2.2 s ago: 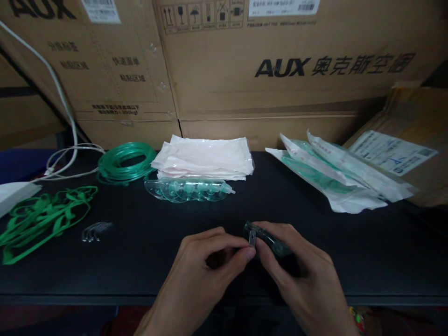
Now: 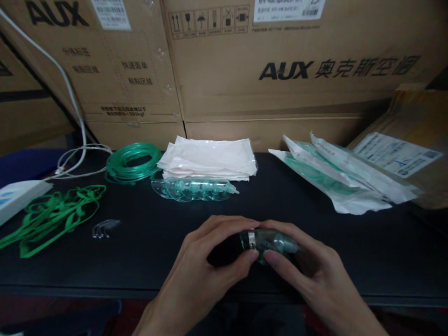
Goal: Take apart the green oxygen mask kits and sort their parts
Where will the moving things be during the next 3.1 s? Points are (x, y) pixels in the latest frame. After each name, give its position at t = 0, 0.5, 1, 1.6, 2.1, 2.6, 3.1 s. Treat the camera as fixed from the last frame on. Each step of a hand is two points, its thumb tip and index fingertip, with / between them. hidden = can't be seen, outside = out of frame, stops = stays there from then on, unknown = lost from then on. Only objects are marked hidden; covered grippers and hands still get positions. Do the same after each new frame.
clear green oxygen mask: (268, 244) (267, 242) (263, 245) (263, 235) (233, 186) (223, 191) (229, 189)
metal nose clip: (252, 240) (237, 235) (136, 225) hidden hidden hidden hidden
left hand: (251, 251)/(260, 228) (234, 248)/(234, 240) (141, 237)/(147, 214) (126, 236)/(130, 205) (210, 186)/(215, 180) (209, 188)/(214, 182) (140, 201)/(145, 193)
right hand: (264, 250)/(259, 230) (262, 242)/(257, 228) (258, 250)/(253, 235) (260, 240)/(255, 224) (235, 186)/(230, 180) (225, 196)/(220, 189) (253, 211)/(249, 189)

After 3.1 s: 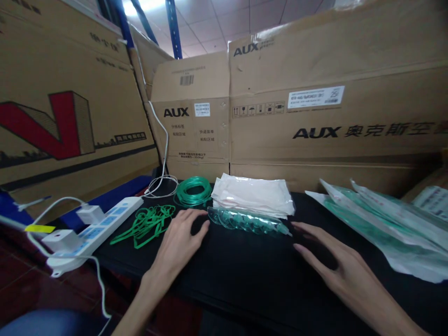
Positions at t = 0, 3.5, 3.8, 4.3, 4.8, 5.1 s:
white and clear plastic pouch: (402, 215) (402, 215) (394, 200) (430, 176) (348, 177) (336, 176)
right hand: (297, 246)/(291, 226) outside (399, 213)/(401, 203) outside/(432, 171) outside/(418, 204) (393, 206)/(378, 209)

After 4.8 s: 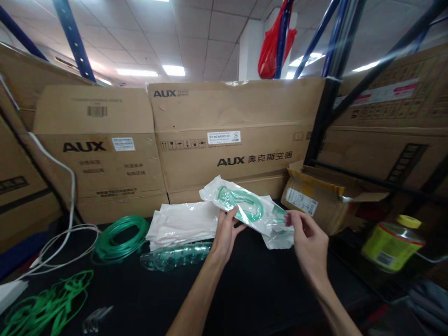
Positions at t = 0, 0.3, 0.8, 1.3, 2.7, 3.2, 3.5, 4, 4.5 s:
white and clear plastic pouch: (242, 205) (238, 203) (231, 203) (187, 201) (199, 219) (201, 217) (196, 218) stops
coiled green oxygen tubing: (239, 203) (240, 201) (245, 209) (268, 216) (268, 255) (271, 268) (273, 277) (277, 294) (249, 291)
clear green oxygen mask: hidden hidden (225, 199) (246, 209) (242, 244) (242, 261) (242, 273) (242, 298) (239, 333)
green elastic strap: hidden hidden hidden hidden (239, 242) (237, 259) (237, 270) (235, 292) (223, 281)
left hand: (238, 205)/(236, 199) (233, 203)/(235, 202) (231, 208)/(228, 217) (184, 209)/(190, 216) (207, 235)/(207, 223) (199, 221)/(199, 212) (184, 222)/(183, 216) (221, 265)/(224, 249) outside/(243, 302)
right hand: (283, 214)/(274, 213) (267, 216)/(265, 216) (256, 212)/(255, 212) (272, 222)/(273, 218) (278, 259)/(271, 265) unknown

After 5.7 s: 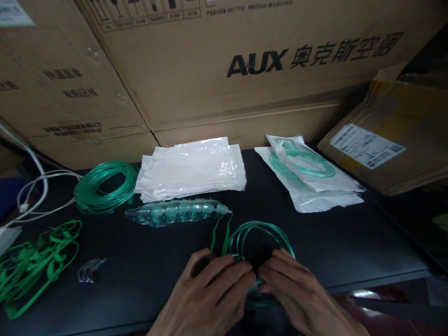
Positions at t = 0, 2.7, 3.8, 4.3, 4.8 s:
coiled green oxygen tubing: (260, 254) hidden (42, 194) (102, 183) (102, 184)
green elastic strap: (222, 233) (187, 262) stops

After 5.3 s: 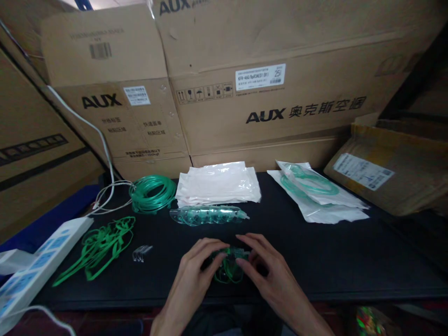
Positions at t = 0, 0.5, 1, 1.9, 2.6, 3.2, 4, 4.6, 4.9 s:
clear green oxygen mask: (232, 258) (263, 244) (255, 239) (253, 246) (256, 251) (255, 251) (268, 244) (264, 246) (266, 247)
green elastic strap: (228, 269) (264, 270) (252, 257) (249, 281) (246, 265) (245, 267) (240, 263) (245, 257) (245, 259)
left hand: (223, 254)/(230, 250) (251, 262)/(246, 237) (238, 251)/(239, 239) (250, 256)/(252, 262) (252, 266)/(252, 277) (253, 262)/(250, 272) (251, 264)/(243, 274) (249, 259)/(248, 271) (248, 265)/(242, 281)
right hand: (239, 259)/(232, 240) (271, 246)/(264, 236) (262, 252)/(264, 232) (251, 268)/(248, 232) (264, 257)/(252, 239) (256, 263)/(248, 243) (265, 244)/(261, 230) (256, 258)/(256, 240) (256, 257)/(258, 241)

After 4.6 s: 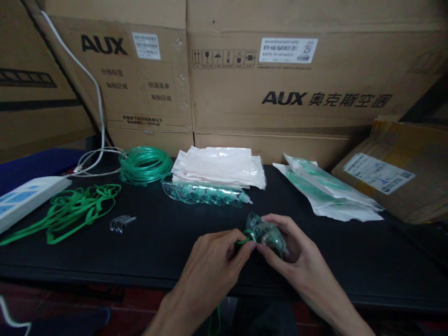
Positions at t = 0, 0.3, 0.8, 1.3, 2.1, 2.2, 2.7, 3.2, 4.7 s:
clear green oxygen mask: (266, 234) (267, 236) (281, 226) (276, 229) (276, 227) (275, 227) (275, 228) (273, 227) (258, 224)
green elastic strap: (244, 242) (244, 244) (244, 260) hidden (67, 203) (68, 202) (79, 204) (79, 218) (79, 218)
left hand: (250, 244)/(246, 258) (248, 250)/(239, 266) (251, 263)/(241, 275) (72, 169)/(80, 179) (85, 189)/(79, 194) (85, 191)/(80, 194) (83, 188)/(81, 184) (113, 197)/(111, 192) (246, 236)/(252, 233)
right hand: (259, 243)/(261, 223) (258, 242)/(263, 225) (269, 227)/(283, 215) (265, 232)/(276, 217) (265, 231)/(272, 216) (264, 231)/(272, 215) (265, 231)/(271, 216) (264, 231)/(270, 216) (275, 230)/(258, 211)

